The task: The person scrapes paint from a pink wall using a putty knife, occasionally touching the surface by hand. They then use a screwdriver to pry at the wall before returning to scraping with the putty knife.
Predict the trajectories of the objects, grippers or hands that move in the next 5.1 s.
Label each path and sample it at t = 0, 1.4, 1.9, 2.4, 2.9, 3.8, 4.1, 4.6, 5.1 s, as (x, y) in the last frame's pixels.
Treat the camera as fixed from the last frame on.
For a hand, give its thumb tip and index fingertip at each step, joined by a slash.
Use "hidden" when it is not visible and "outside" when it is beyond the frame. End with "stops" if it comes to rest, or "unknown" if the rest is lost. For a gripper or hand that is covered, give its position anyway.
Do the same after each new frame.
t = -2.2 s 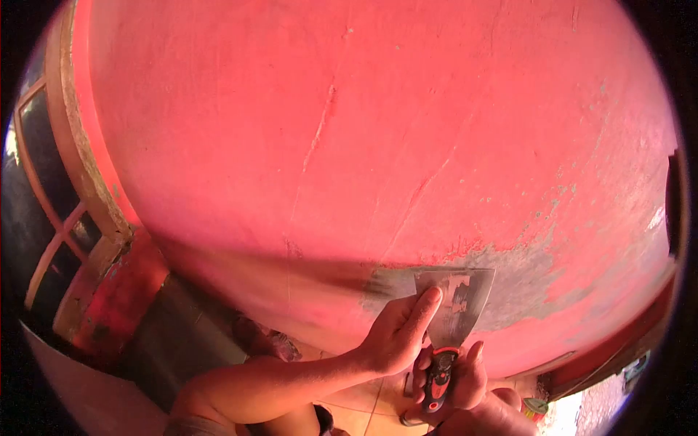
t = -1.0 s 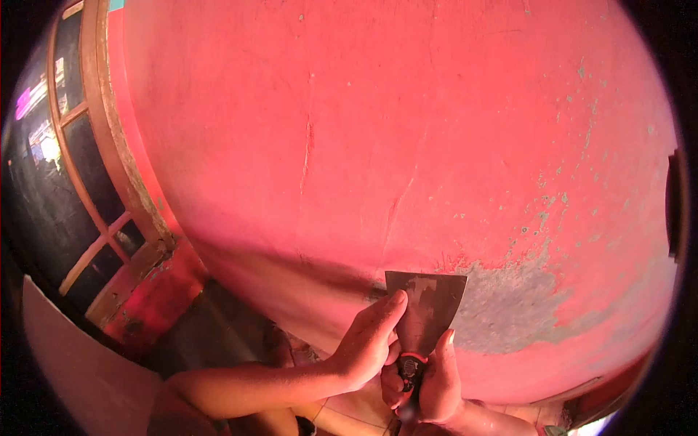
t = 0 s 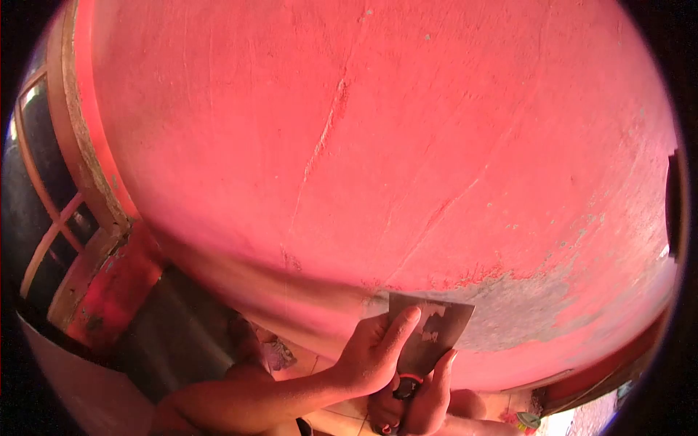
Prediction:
putty knife with black and orange handle: (418, 354) (432, 360) (430, 350) (428, 349) (483, 342) (443, 369) (442, 362) (446, 363) (455, 355)
left hand: (412, 312)/(417, 343) (440, 300)/(446, 336) (441, 296)/(441, 330) (433, 316)/(434, 317) (431, 337)/(429, 281) (439, 305)/(453, 316) (426, 309)/(446, 313) (435, 312)/(450, 318) (440, 305)/(462, 315)
right hand: (441, 353)/(398, 357) (468, 351)/(415, 373) (465, 340)/(408, 375) (469, 338)/(409, 355) (498, 337)/(489, 326) (473, 335)/(445, 334) (471, 326)/(444, 328) (468, 331)/(449, 329) (481, 319)/(465, 318)

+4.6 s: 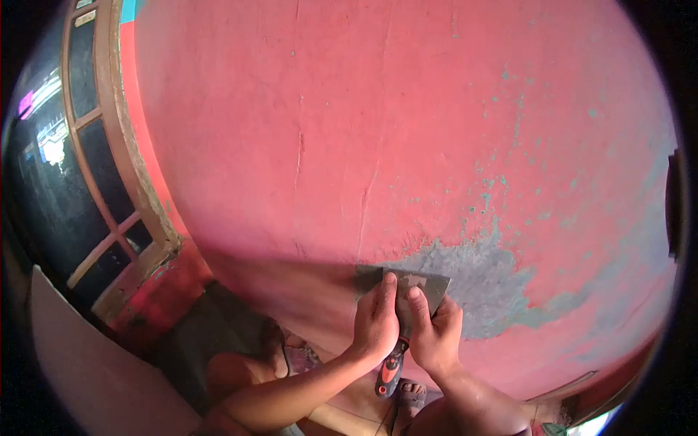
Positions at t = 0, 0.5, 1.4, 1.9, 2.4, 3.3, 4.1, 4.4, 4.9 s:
putty knife with black and orange handle: (405, 324) (407, 314) (416, 310) (414, 315) (410, 318) (407, 319) (402, 317) (410, 319) (409, 316)
left hand: (389, 276)/(412, 288) (390, 270)/(417, 283) (396, 261)/(423, 283) (404, 274)/(424, 288) (396, 275)/(408, 294) (398, 269)/(405, 293) (393, 267)/(400, 292) (399, 272)/(406, 300) (399, 274)/(405, 303)
right hand: (415, 292)/(406, 294) (425, 281)/(418, 285) (430, 271)/(426, 282) (425, 276)/(428, 280) (427, 287)/(423, 285) (427, 282)/(422, 279) (422, 289)/(416, 281) (430, 289)/(419, 288) (427, 292)/(420, 287)

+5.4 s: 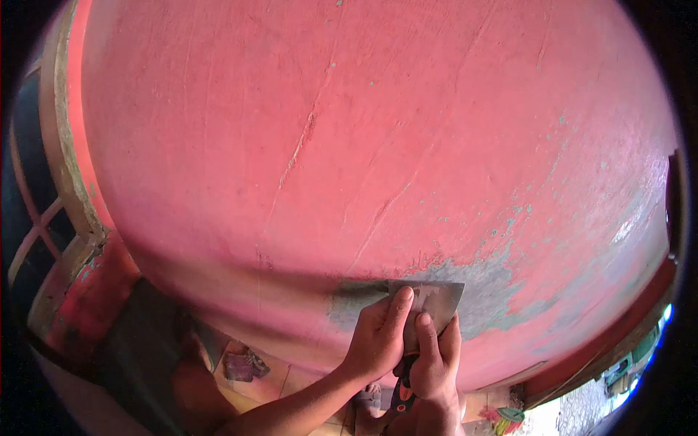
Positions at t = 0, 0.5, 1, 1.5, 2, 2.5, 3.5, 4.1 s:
left hand: (404, 293)/(422, 311) (406, 285)/(411, 318) (404, 298)/(419, 318) (402, 293)/(412, 322) (408, 295)/(418, 322) (410, 289)/(414, 322) (412, 283)/(411, 318) (415, 284)/(410, 318)

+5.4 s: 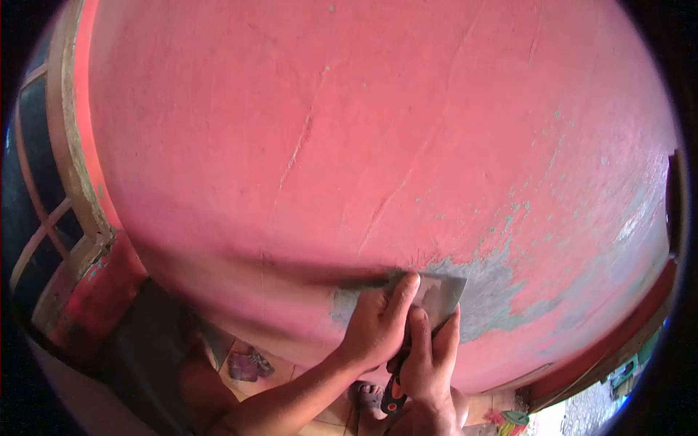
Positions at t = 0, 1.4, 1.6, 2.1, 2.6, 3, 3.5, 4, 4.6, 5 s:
putty knife with black and orange handle: (409, 330) (405, 334) (443, 338) (510, 342) (513, 343) (502, 348) (378, 399) (407, 384) (427, 395) (465, 364)
left hand: (411, 280)/(409, 318) (407, 284)/(404, 320) (418, 297)/(408, 307) (383, 353)/(392, 328) (371, 339)/(389, 314) (364, 371)/(365, 331) (355, 402)/(391, 371) (376, 364)/(410, 340) (407, 388)/(418, 366) (425, 375)/(415, 355)
right hand: (418, 315)/(427, 299) (417, 315)/(423, 306) (440, 327)/(444, 312) (529, 335)/(518, 330) (539, 335)/(517, 333) (516, 341)/(501, 336) (378, 402)/(372, 375) (439, 386)/(418, 359) (433, 423)/(442, 402) (459, 372)/(469, 361)

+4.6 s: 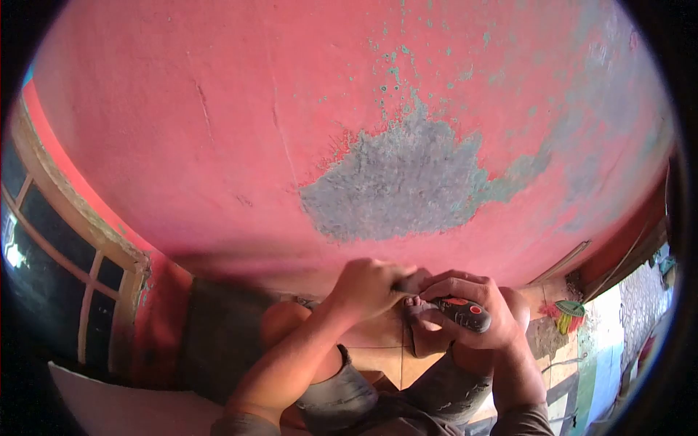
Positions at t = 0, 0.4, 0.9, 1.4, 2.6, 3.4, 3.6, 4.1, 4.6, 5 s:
putty knife with black and orange handle: (423, 290) (446, 246) (423, 250) (421, 258) (362, 248) (371, 264) (365, 266) (377, 267) stops
left hand: (408, 286)/(415, 261) (418, 268)/(410, 250) (406, 221)/(448, 228) (433, 291)/(398, 243) (326, 266)/(320, 251) (350, 281)/(348, 263) (352, 288)/(344, 262) (382, 255)/(373, 264) (376, 245)/(365, 261) (380, 252)/(380, 262)
right hand: (429, 321)/(430, 293) (444, 257)/(449, 242) (424, 265)/(429, 252) (425, 263)/(415, 247) (407, 238)/(382, 234) (395, 248)/(373, 253) (389, 247)/(371, 254) (390, 254)/(386, 257) stops

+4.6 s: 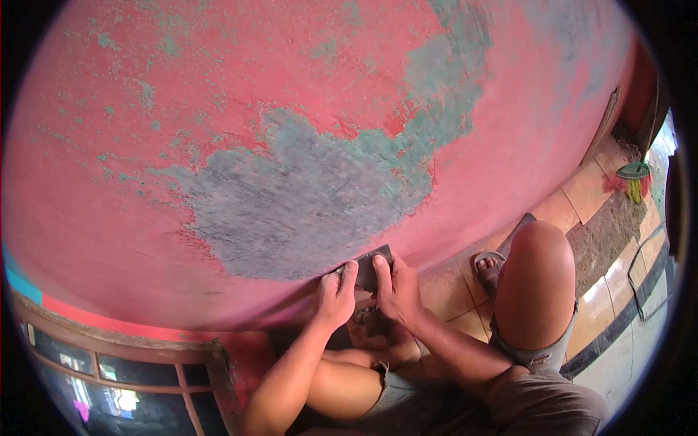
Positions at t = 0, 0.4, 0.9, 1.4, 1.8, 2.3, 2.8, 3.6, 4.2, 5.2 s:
putty knife with black and orange handle: (365, 283) (369, 283) (387, 270) (402, 282) (416, 266) stops
left hand: (352, 262)/(356, 278) (359, 268)/(373, 270) (364, 258)/(383, 255) (378, 262)/(400, 257) (393, 246)/(415, 247) (390, 248)/(411, 251) (392, 249)/(413, 249) (396, 249)/(408, 249) stops
right hand: (377, 260)/(376, 267) (376, 259)/(377, 263) (390, 244)/(395, 246) (393, 249)/(394, 258) (407, 238)/(408, 243) stops

